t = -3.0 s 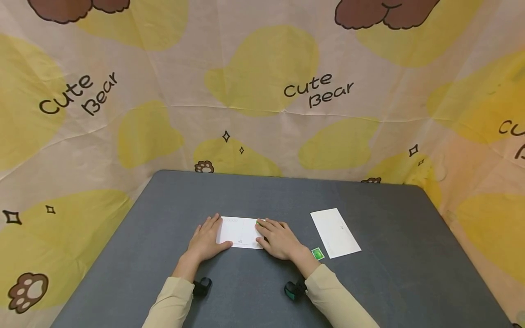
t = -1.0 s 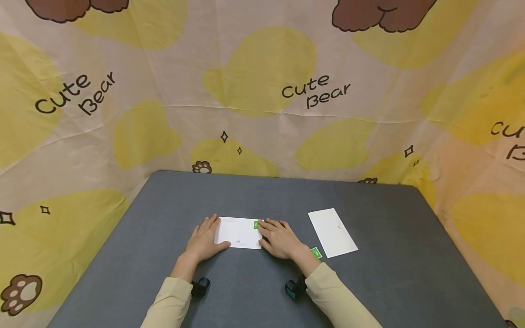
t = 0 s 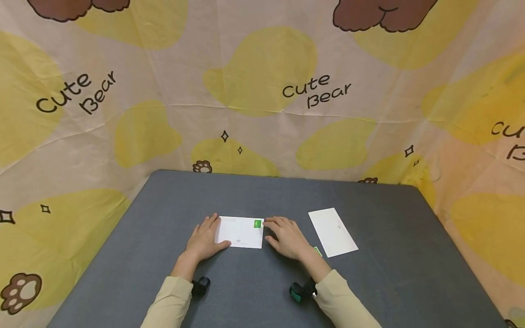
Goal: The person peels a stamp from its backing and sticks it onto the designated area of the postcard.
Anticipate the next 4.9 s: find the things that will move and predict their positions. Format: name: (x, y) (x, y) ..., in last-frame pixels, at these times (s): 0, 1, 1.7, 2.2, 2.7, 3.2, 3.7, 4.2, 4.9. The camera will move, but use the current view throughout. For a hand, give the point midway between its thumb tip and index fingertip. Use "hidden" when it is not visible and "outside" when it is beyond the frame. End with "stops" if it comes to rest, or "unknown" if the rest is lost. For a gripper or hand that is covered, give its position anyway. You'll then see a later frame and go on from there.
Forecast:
right hand: (261, 231) (288, 232) (304, 234) (312, 236) (317, 239) (318, 245) (315, 249) stops

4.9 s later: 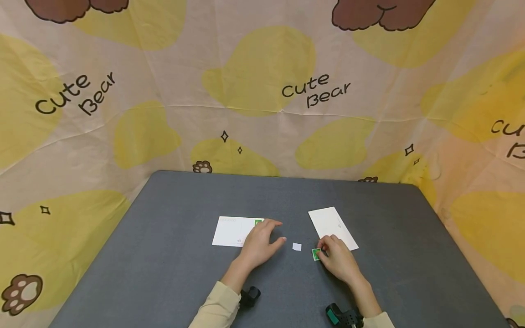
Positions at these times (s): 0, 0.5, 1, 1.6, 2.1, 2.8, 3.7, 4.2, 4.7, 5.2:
green postage stamp: (317, 254) (317, 250) (314, 245) (306, 242) (300, 241) (299, 241) (297, 236) (294, 239) (292, 239) (291, 233)
left hand: (281, 232) (288, 235) (291, 236) (293, 238) (293, 240) (292, 239) (288, 236) (286, 240) (283, 240) (280, 236)
right hand: (317, 252) (319, 249) (316, 245) (308, 240) (303, 240) (298, 238) (299, 237) (295, 240) (294, 239) (294, 233)

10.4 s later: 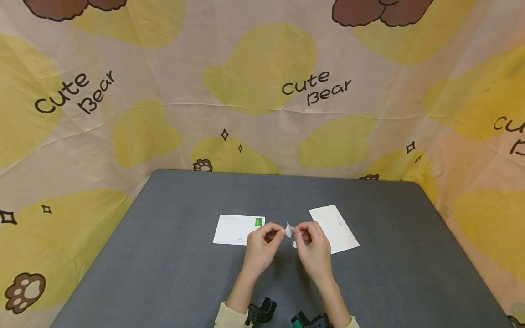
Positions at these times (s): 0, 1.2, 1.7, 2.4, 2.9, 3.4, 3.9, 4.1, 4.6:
small white stamp backing paper: (293, 231) (294, 238) (290, 250) (289, 254) stops
right hand: (295, 231) (299, 240) (294, 251) (293, 254) (294, 249) (293, 241) (292, 235) stops

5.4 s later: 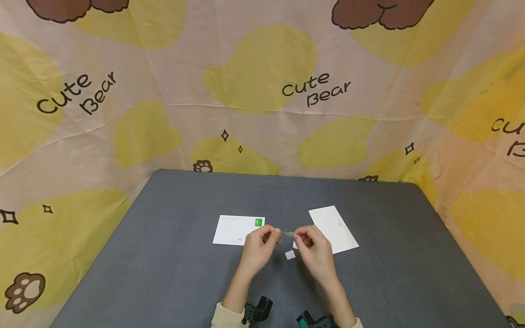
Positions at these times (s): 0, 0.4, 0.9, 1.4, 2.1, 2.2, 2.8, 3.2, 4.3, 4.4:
green postage stamp: (287, 234) (287, 235) (286, 234) (286, 235) (284, 235) (285, 236) (290, 238) (291, 238) (291, 244) (291, 243)
left hand: (278, 235) (279, 236) (280, 235) (279, 236) (277, 234) (277, 235) (282, 244) stops

